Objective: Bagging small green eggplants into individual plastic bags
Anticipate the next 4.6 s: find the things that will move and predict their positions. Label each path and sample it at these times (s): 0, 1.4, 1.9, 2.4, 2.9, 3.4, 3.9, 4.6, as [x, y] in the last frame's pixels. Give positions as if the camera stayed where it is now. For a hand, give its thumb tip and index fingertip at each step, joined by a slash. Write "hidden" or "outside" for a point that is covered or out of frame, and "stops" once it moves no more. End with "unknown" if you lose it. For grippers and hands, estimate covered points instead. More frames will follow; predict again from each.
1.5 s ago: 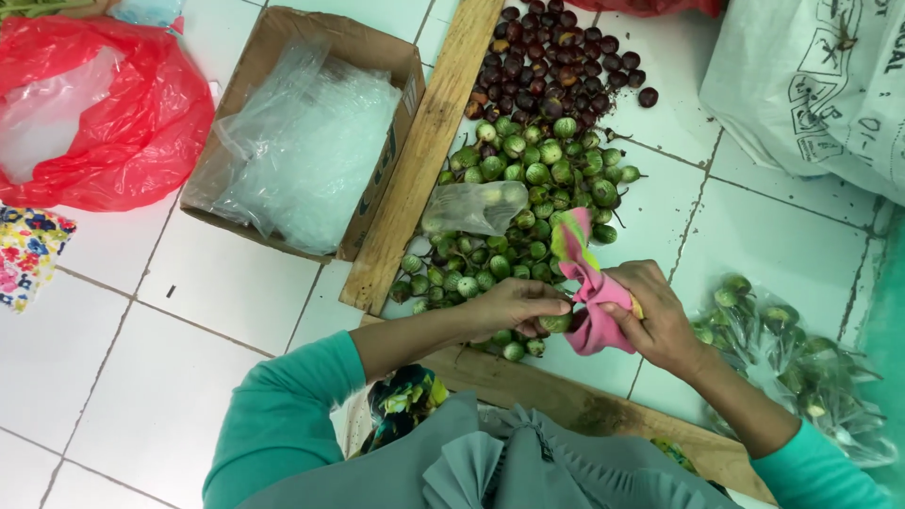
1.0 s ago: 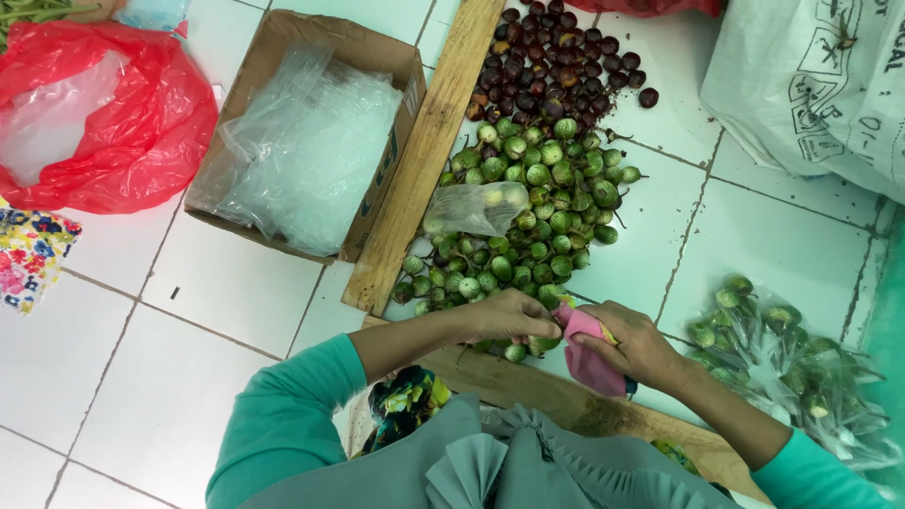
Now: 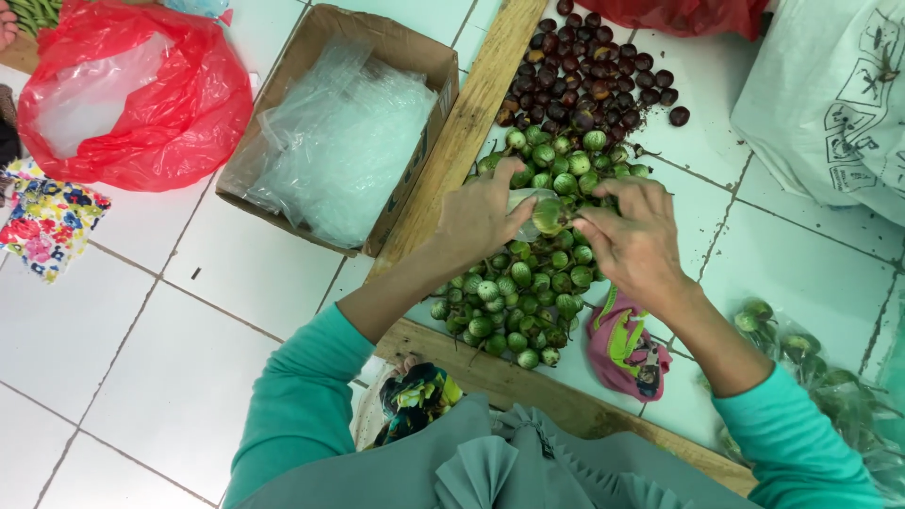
pink cloth: [626, 349] [623, 333] [621, 331] [664, 331] [654, 338] [623, 358] [622, 331] [622, 331]
clear plastic bag: [520, 209] [485, 224] [506, 235] [506, 235] [506, 235] [506, 235] [506, 235] [497, 231]
small green eggplant: hidden hidden hidden [602, 279] [621, 308] [600, 319] [556, 321] [544, 250]
left hand: [534, 203]/[517, 172] [564, 240]/[572, 228] [590, 268]/[594, 270] [604, 285]/[600, 263] [611, 316]/[623, 304] [592, 326]/[595, 301] [556, 312]/[557, 310] [508, 266]/[521, 252]
right hand: [580, 222]/[581, 220] [609, 355]/[605, 327] [617, 364]/[602, 332] [654, 328]/[657, 299] [654, 322]/[654, 297] [619, 342]/[609, 310] [603, 334]/[602, 294] [563, 254]/[552, 247]

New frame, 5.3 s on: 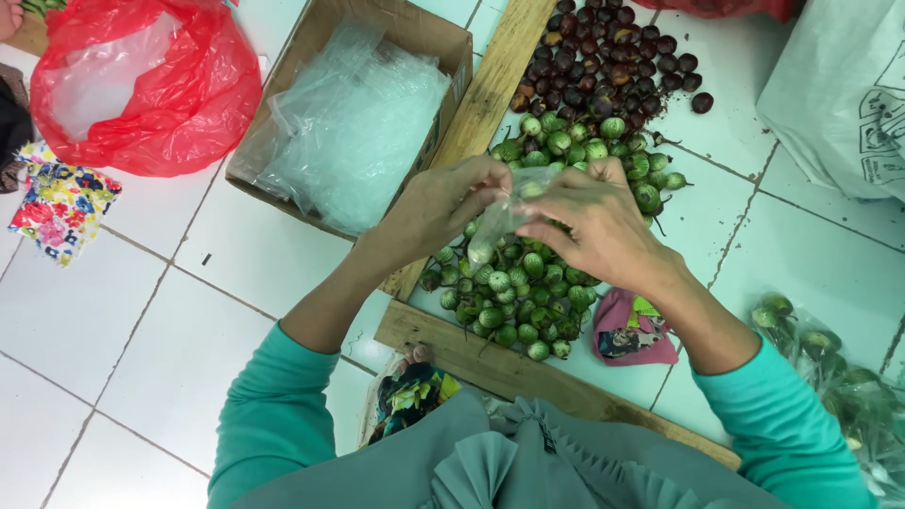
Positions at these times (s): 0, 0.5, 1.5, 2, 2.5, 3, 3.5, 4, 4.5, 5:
clear plastic bag: [505, 216] [615, 232] [616, 238] [622, 244] [606, 277] [587, 283] [492, 343] [522, 314] [534, 321] [548, 284]
left hand: [502, 195]/[503, 187] [568, 295]/[592, 219] [608, 304]/[601, 284] [600, 298]/[625, 250] [600, 331]/[639, 288] [593, 319]/[589, 335] [552, 355]/[550, 357] [540, 309]/[520, 329] [552, 309]/[536, 329] [554, 272]/[573, 252]
right hand: [517, 233]/[524, 216] [662, 212]/[640, 208] [634, 187]/[635, 168] [674, 168]/[677, 152] [608, 247]/[603, 227] [643, 234]/[650, 208] [561, 330]/[539, 303] [619, 302]/[611, 263] [569, 319]/[568, 332] [569, 271]/[563, 275]

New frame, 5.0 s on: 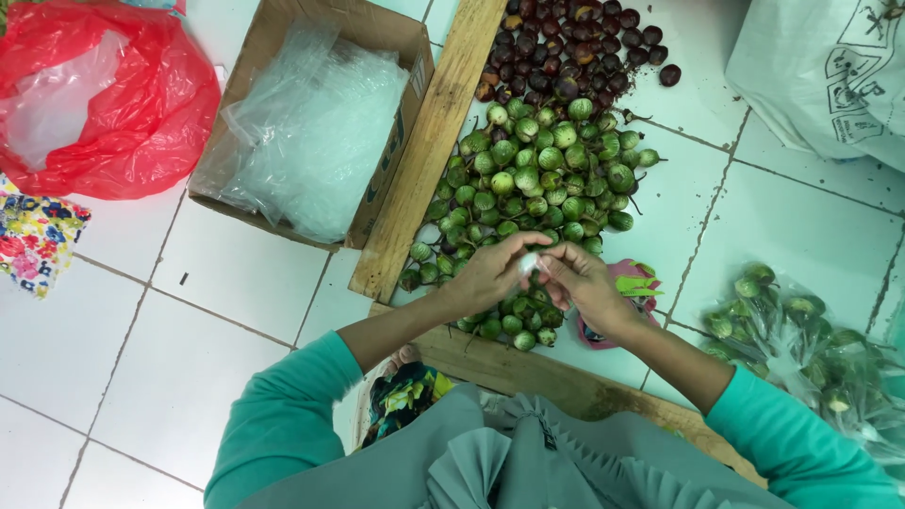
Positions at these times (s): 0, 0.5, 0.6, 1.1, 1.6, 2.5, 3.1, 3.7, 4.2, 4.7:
clear plastic bag: [527, 273] [519, 271] [520, 271] [521, 266] [513, 260] [573, 298] [778, 361] [784, 386] [770, 377] [782, 389]
left hand: [529, 262]/[546, 240] [528, 261]/[518, 250] [529, 270]/[516, 260] [521, 246]/[517, 250] [516, 248]/[519, 249] [564, 314]/[590, 271] [650, 331]/[659, 326] [749, 372]/[789, 346] [723, 396]/[757, 385] [731, 376]/[783, 363]
right hand: [545, 259]/[540, 263] [533, 262]/[524, 250] [532, 262]/[524, 250] [528, 254]/[524, 231] [523, 257]/[515, 225] [585, 276]/[577, 264] [809, 368]/[803, 354] [829, 413]/[830, 393] [833, 411]/[832, 394] [822, 431]/[810, 402]

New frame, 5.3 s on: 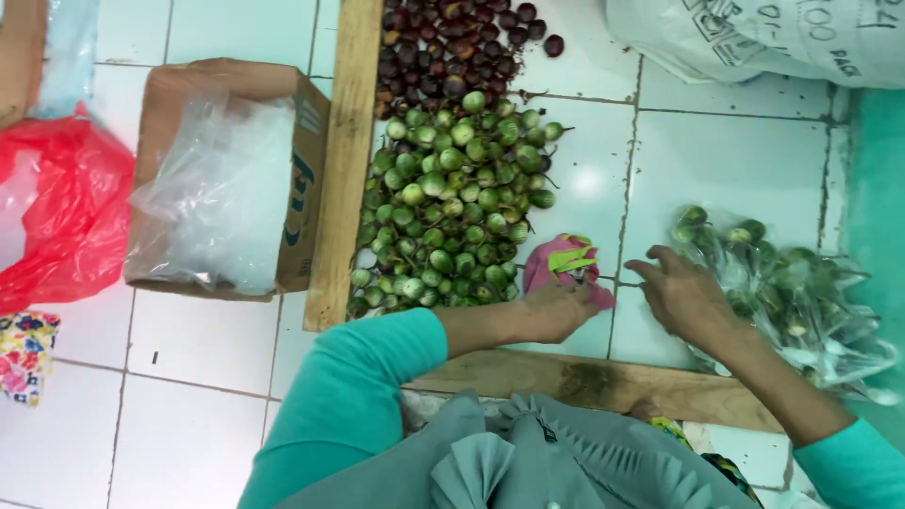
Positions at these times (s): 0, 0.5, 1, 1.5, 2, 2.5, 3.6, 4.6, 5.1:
pink cloth: [564, 271] [564, 271] [564, 271] [564, 271] [556, 285] [564, 271] [449, 279] [543, 301] [543, 301]
clear plastic bag: hidden hidden hidden [242, 137] [349, 222] [345, 231] stops
small green eggplant: hidden hidden hidden hidden hidden hidden hidden [462, 250] [464, 217]
left hand: [572, 319]/[591, 312] [415, 285]/[427, 270] [197, 196]/[188, 180] [236, 216]/[224, 186] [340, 297]/[329, 259] [443, 276]/[446, 268] [448, 246]/[455, 241] [447, 242]/[458, 254] [430, 190]/[426, 180]
right hand: [646, 286]/[631, 267] [445, 278]/[430, 270] [376, 273]/[361, 266] [467, 261]/[453, 253] [544, 301]/[548, 279] [566, 292]/[553, 281] [450, 272]/[446, 251] [478, 278]/[487, 238] [464, 215]/[459, 211]

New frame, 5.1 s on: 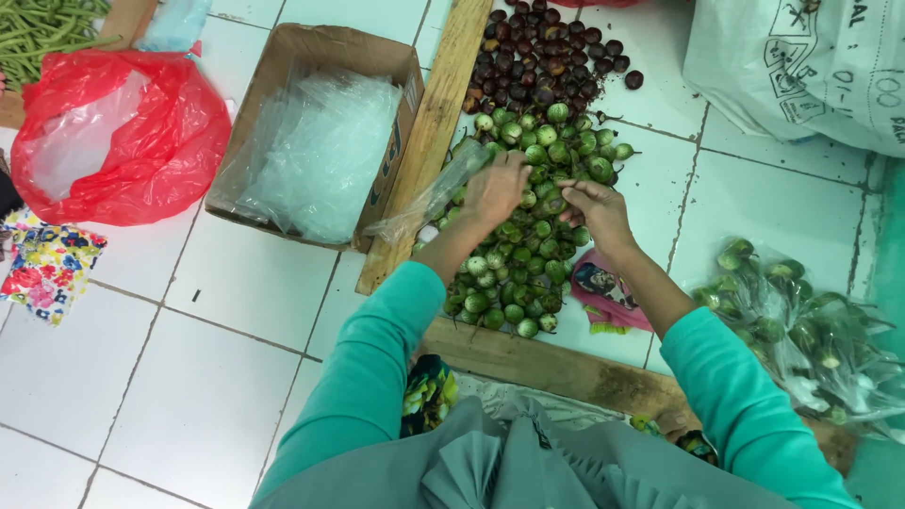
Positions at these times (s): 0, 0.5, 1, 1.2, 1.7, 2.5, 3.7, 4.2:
pink cloth: [609, 291] [609, 291] [609, 291] [609, 291] [609, 291] [609, 291] [599, 295] [607, 259]
clear plastic bag: [431, 198] [471, 174] [434, 218] [426, 211] [440, 230] [410, 181] [458, 181] [458, 181]
small green eggplant: [550, 199] [548, 172] [484, 163] [463, 160] [437, 178] [394, 207] [409, 203] [409, 203]
left hand: [528, 167]/[522, 160] [493, 172]/[489, 173] [474, 192]/[463, 189] [456, 197]/[445, 191] [463, 191]/[448, 186] [430, 162]/[413, 154] [504, 233]/[507, 219] [525, 239]/[516, 214]
right hand: [564, 190]/[558, 187] [567, 164]/[572, 166] [490, 153]/[497, 155] [467, 153]/[474, 154] [458, 154]/[448, 160] [428, 182]/[422, 162] [607, 298]/[611, 281] [630, 247]/[625, 243]

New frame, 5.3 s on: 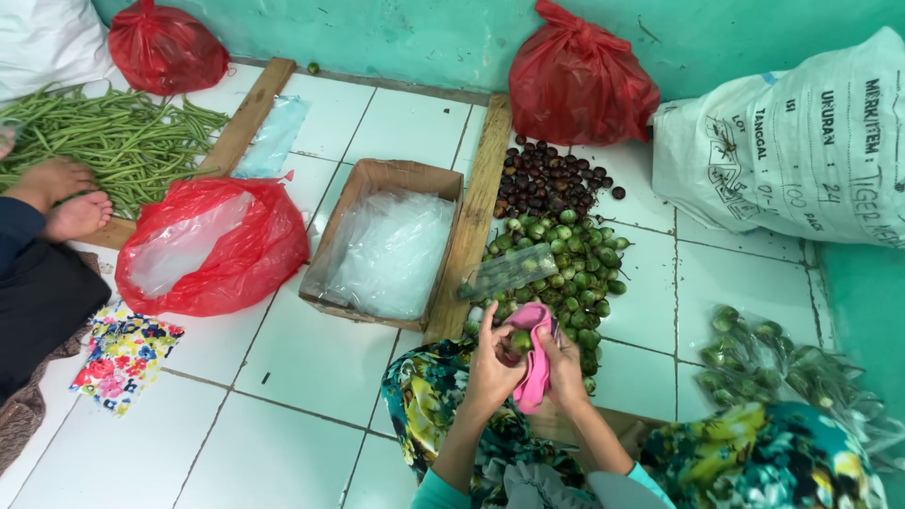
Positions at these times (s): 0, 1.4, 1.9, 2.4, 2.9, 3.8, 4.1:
pink cloth: [532, 353] [641, 313] [641, 313] [641, 313] [641, 313] [616, 315] [644, 328]
clear plastic bag: [508, 271] [508, 271] [504, 277] [492, 290] [473, 310] [508, 336] [508, 336]
small green eggplant: [519, 341] [609, 329] [624, 337] [515, 282] hidden hidden hidden
left hand: [527, 355]/[495, 301] [626, 314]/[607, 283] [523, 290]/[527, 284] [509, 304]/[513, 303] [461, 296]/[461, 292] [583, 377]/[584, 374] [592, 350]/[595, 345]
right hand: [533, 320]/[527, 319] [620, 321]/[610, 315] [646, 332]/[639, 325] [519, 279]/[515, 272] [492, 289]/[481, 286] [613, 320]/[617, 321] [651, 332]/[655, 325]

